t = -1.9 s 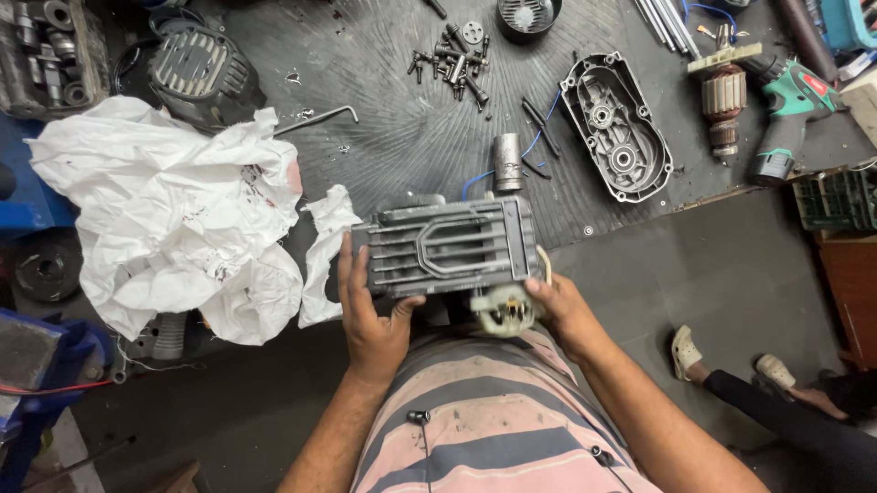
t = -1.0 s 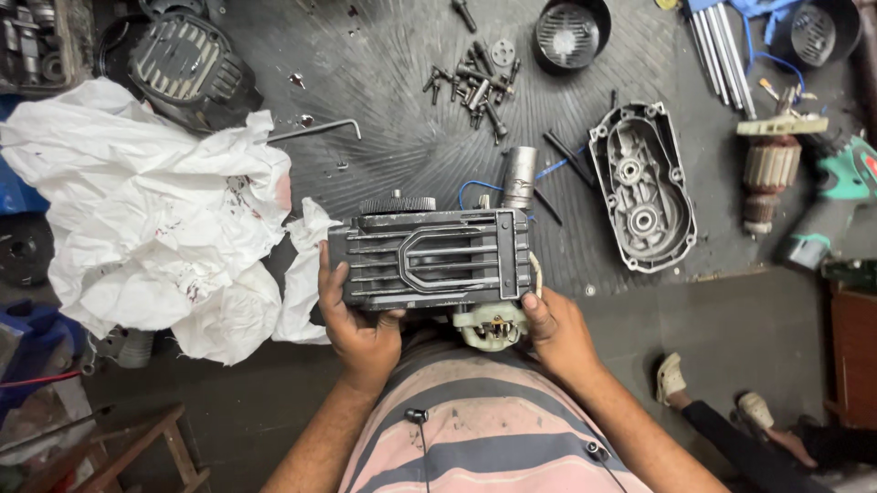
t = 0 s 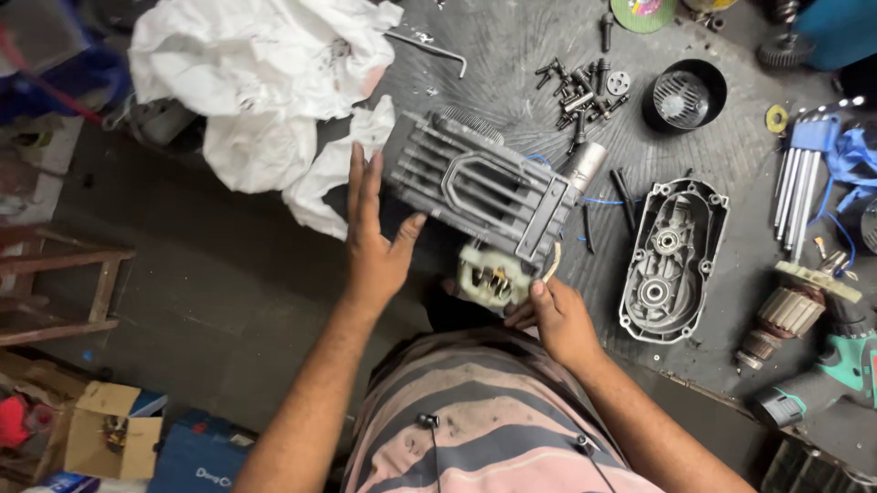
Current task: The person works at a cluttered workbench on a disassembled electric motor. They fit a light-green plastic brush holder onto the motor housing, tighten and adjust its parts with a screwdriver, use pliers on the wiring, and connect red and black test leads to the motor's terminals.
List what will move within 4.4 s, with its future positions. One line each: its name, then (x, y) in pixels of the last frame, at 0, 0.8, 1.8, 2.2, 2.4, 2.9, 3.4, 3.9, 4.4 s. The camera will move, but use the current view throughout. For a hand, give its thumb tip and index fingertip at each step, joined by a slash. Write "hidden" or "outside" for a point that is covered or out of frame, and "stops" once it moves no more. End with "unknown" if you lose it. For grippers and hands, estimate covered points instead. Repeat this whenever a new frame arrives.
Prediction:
grey finned motor housing with light-green brush holder: (480, 192) (486, 176) stops
left hand: (423, 213)/(377, 157) outside outside outside outside outside outside outside outside
right hand: (537, 278)/(517, 293) outside outside/(505, 486) outside outside outside outside outside outside

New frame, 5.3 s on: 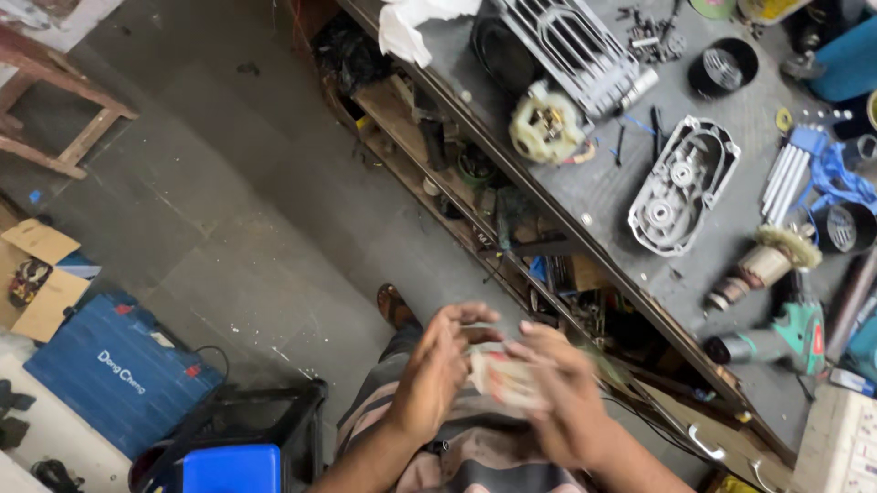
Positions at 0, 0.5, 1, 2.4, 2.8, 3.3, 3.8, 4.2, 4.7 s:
small red and white cardboard box: (504, 377) (565, 262) (768, 206) stops
carbon brush with copper lead and brass clip: hidden hidden hidden (543, 173) (540, 175) (604, 174) (574, 163) (564, 165) (575, 172)
carbon brush with copper lead and brass clip: hidden hidden hidden (499, 173) (503, 135) (491, 121) (532, 77) (562, 45) (596, 9)
left hand: (443, 331)/(475, 312) (474, 218)/(499, 212) (516, 131)/(524, 132) (496, 161)/(492, 166) (488, 122)/(481, 124) (476, 107)/(494, 116) outside (578, 23)/(594, 21) outside
right hand: (527, 397)/(523, 342) (576, 275)/(596, 241) (703, 156)/(738, 149) (540, 186)/(561, 178) (534, 188)/(559, 189) (586, 191)/(599, 178) (564, 178)/(577, 167) (552, 184)/(563, 168) (563, 192)/(573, 179)

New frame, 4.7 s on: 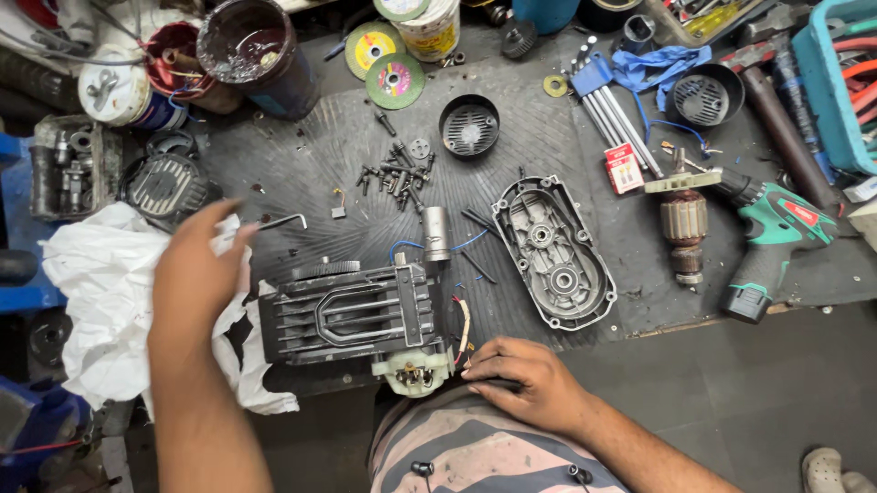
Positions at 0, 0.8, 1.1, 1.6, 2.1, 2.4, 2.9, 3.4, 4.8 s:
carbon brush with copper lead and brass clip: (465, 364) (448, 354) (451, 356) (436, 336) (412, 387) (454, 413) (463, 384) (472, 366) (464, 370)
large crumpled white cloth: (116, 294) (141, 297) (139, 299) outside (8, 303) (46, 320) stops
small yellow-handled screwdriver: hidden hidden hidden hidden hidden hidden (111, 316) (352, 419) (404, 397)
left hand: (250, 235)/(231, 210) (190, 332)/(183, 327) (198, 328)/(185, 320) outside (103, 324)/(96, 316) (160, 315)/(151, 300) (127, 328)/(92, 307) (356, 434)/(345, 424) (404, 401)/(398, 407)
right hand: (476, 391)/(470, 377) (455, 380)/(450, 368) (458, 381)/(454, 366) (437, 358)/(436, 344) (416, 405)/(412, 395) (450, 432)/(452, 423) (460, 401)/(471, 397) (476, 383)/(487, 375) (472, 382)/(478, 372)

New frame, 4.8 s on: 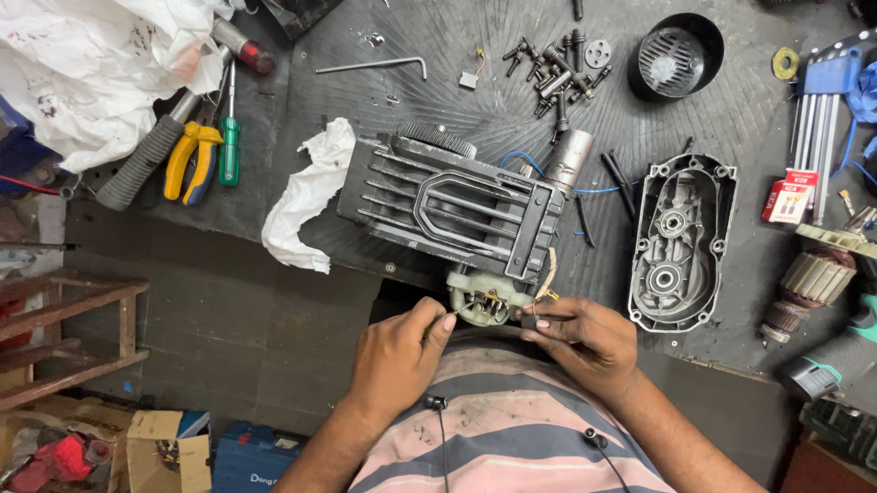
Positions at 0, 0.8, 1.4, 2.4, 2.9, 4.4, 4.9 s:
left hand: (453, 318)/(438, 319) (451, 329)/(438, 331) (453, 332)/(437, 340) (454, 319)/(439, 328) (459, 321)/(444, 329) (463, 317)/(447, 334) (466, 321)/(457, 326)

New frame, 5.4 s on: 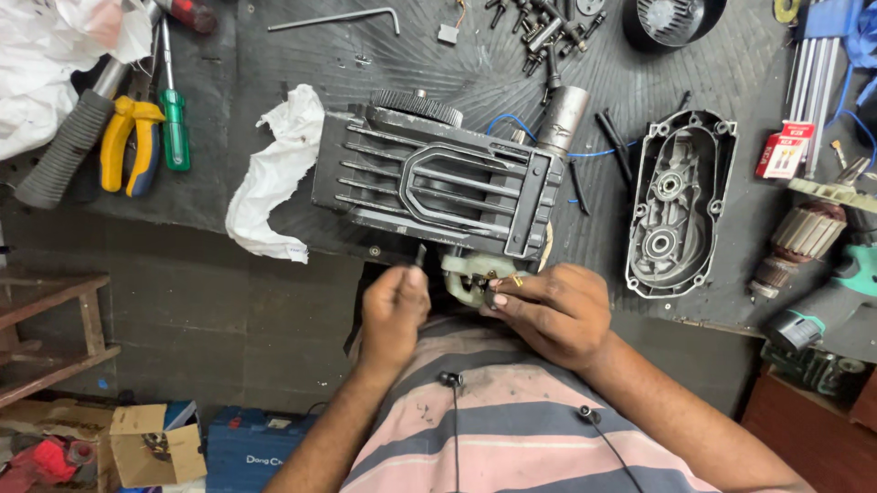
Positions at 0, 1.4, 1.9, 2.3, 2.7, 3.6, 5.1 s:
small yellow-handled screwdriver: (417, 264) (458, 294) (474, 303) (446, 309) (456, 306) (466, 320) (461, 338)
left hand: (424, 276)/(428, 300) (465, 299)/(464, 278) (460, 314)/(470, 284) (479, 309)/(468, 283) (472, 301)/(481, 284) (479, 306)/(487, 284) (473, 313)/(484, 293)
right hand: (490, 310)/(501, 301) (487, 321)/(499, 295) (486, 315)/(499, 290) (510, 284)/(491, 274) (511, 303)/(506, 289) (495, 317)/(502, 303) (496, 318)/(502, 302)

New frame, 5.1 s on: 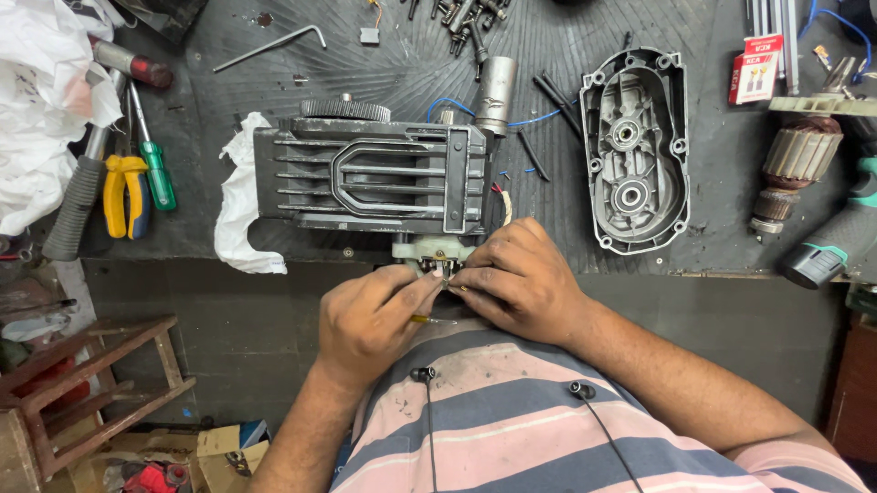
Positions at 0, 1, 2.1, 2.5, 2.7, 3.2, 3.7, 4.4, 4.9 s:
carbon brush with copper lead and brass clip: (445, 271) (447, 271) (445, 277) (447, 275) (447, 275) (458, 277) (458, 271) (428, 282) (438, 283)
small yellow-handled screwdriver: (422, 319) (412, 293) (390, 311) (362, 302) (353, 302) (296, 298) (274, 292) (377, 305) (405, 281)
left hand: (435, 294)/(436, 272) (425, 281)/(418, 265) (416, 288)/(409, 274) (391, 276)/(383, 264) (382, 277)/(376, 264) (336, 280)/(330, 264) (317, 280)/(312, 263) (397, 318)/(412, 305) (435, 292)/(440, 296)
right hand: (461, 296)/(459, 278) (466, 284)/(464, 270) (470, 294)/(454, 284) (484, 323)/(488, 299) (467, 308)/(472, 284) (467, 283)/(478, 284) (467, 278)/(477, 273) (440, 304)/(435, 296) (443, 309)/(439, 295)

